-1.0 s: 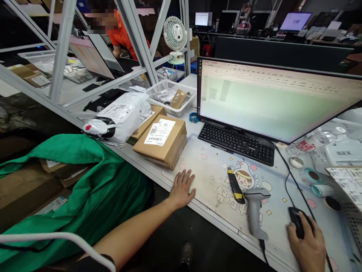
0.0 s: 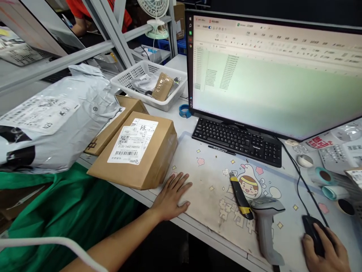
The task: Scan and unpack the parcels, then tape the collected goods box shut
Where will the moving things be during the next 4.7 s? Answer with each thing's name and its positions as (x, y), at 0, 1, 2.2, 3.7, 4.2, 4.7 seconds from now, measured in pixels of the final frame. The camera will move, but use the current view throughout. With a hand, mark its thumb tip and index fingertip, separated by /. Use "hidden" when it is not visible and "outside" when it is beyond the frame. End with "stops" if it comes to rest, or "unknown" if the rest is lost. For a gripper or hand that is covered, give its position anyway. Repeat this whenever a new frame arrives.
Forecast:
white plastic mailer bag: (54, 121) (54, 121) (235, 211) (200, 189) (194, 182) (201, 177)
gray barcode scanner: (267, 224) (267, 224) (297, 226) (286, 198) (276, 211) (276, 211)
yellow and black utility knife: (240, 196) (240, 196) (240, 196) (240, 196) (240, 196) (235, 179)
left hand: (186, 201)/(192, 184) (188, 206)/(194, 188) (190, 244)/(199, 186) (187, 206)/(179, 180) (179, 193)/(172, 181) (185, 206)/(187, 175)
right hand: (306, 235)/(318, 221) (311, 237)/(340, 228) (287, 228)/(283, 225) (286, 193)/(288, 182) (253, 158)/(256, 152) (235, 189)/(237, 178)

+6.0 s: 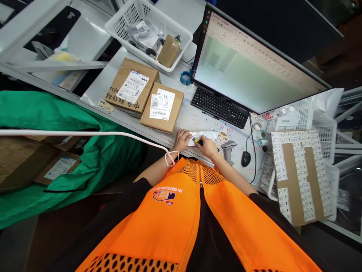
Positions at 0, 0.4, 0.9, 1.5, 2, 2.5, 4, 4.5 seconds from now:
white plastic mailer bag: (201, 138) (201, 136) (203, 135) (203, 138) (205, 139) (200, 143) (207, 149) (208, 152)
yellow and black utility knife: (199, 141) (240, 142) (205, 141) (215, 140) (226, 145) (217, 137) (220, 139) (220, 139)
left hand: (190, 136)/(192, 137) (189, 135)/(190, 138) (196, 135)/(196, 134) (196, 132)/(195, 135) (202, 141)/(202, 133) (196, 137)/(195, 137) (205, 150)/(207, 147) (209, 147)/(208, 145)
right hand: (196, 144)/(200, 141) (232, 141)/(236, 141) (202, 144)/(205, 142) (212, 142)/(216, 141) (222, 145)/(224, 146) (218, 137)/(219, 136) (212, 150)/(211, 145) (212, 145)/(208, 145)

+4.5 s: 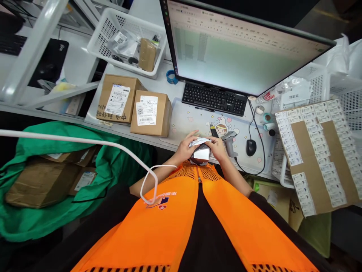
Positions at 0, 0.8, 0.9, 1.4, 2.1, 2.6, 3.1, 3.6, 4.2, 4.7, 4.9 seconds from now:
white plastic mailer bag: (201, 147) (203, 143) (204, 143) (205, 145) (207, 148) (205, 138) (205, 137) (204, 139) (203, 143) (211, 147) (226, 150)
white and orange product box: (201, 155) (205, 154) (204, 153) (202, 155) (203, 157) (206, 151) (205, 148) (204, 150) (205, 153) (194, 143) (200, 145)
left hand: (200, 142)/(201, 141) (201, 151)/(196, 138) (197, 148)/(196, 146) (195, 145)/(192, 152) (207, 141)/(204, 146) (208, 138)/(206, 141) (206, 136)/(203, 139) (204, 140)/(201, 141) (208, 165)/(210, 142) (195, 149)/(186, 122) (198, 145)/(191, 120)
right hand: (204, 140)/(202, 140) (212, 137)/(213, 142) (212, 139)/(212, 142) (211, 148)/(210, 149) (207, 147)/(208, 144) (210, 138)/(212, 144) (214, 133)/(211, 140) (212, 138)/(217, 146) (211, 136)/(211, 143) (223, 132)/(208, 140) (250, 155)/(229, 144)

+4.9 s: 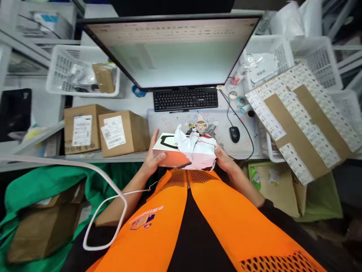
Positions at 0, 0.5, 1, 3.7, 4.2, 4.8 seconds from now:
white plastic mailer bag: (197, 148) (266, 178) hidden hidden hidden hidden
white and orange product box: (174, 150) (183, 146) (185, 139) (76, 142) stops
gray barcode scanner: (211, 131) (211, 131) (211, 131) hidden (203, 133) (208, 134)
flat cardboard parcel with printed characters: (82, 129) (82, 129) (82, 129) hidden (74, 128) (173, 135)
left hand: (164, 153)/(157, 129) (185, 141)/(184, 133) (173, 135)/(181, 142) unknown
right hand: (216, 147)/(202, 141) (303, 193)/(283, 188) unknown

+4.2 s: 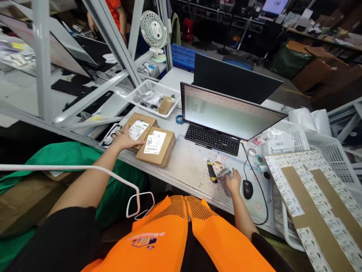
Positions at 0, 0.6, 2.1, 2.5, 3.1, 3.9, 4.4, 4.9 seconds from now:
gray barcode scanner: (224, 174) (228, 175) (231, 171) stops
yellow and black utility knife: (212, 172) (212, 172) (212, 172) (212, 172) (212, 172) (214, 172) (221, 173) (217, 176)
flat cardboard parcel with printed characters: (137, 129) (206, 165) (193, 173) (193, 173) (195, 173) (193, 163) (197, 167) (197, 168)
left hand: (148, 142)/(128, 129) (190, 189)/(189, 153) unknown
right hand: (228, 175)/(232, 168) (227, 182)/(231, 177) (231, 172)/(240, 164) (233, 160)/(236, 154) (222, 153)/(225, 147) (211, 172)/(214, 166) (220, 165)/(217, 165) (219, 175)/(216, 178)

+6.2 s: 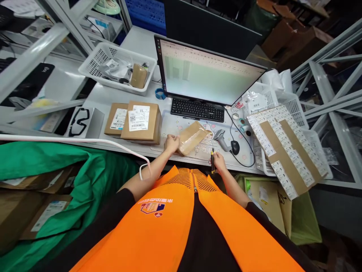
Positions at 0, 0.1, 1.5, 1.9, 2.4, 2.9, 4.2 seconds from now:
yellow and black utility knife: (213, 161) (209, 160) (216, 143) (219, 145) (212, 145) (211, 139) hidden
left hand: (181, 138)/(178, 139) (185, 148)/(181, 148) (179, 150)/(177, 128) (178, 150)/(176, 127) (179, 150)/(176, 128) (179, 150)/(177, 128) (188, 140)/(189, 132)
right hand: (212, 151)/(209, 153) (211, 149)/(207, 152) (207, 139)/(207, 134) (213, 143)/(212, 137) (206, 141)/(207, 136) (211, 141)/(210, 135) unknown

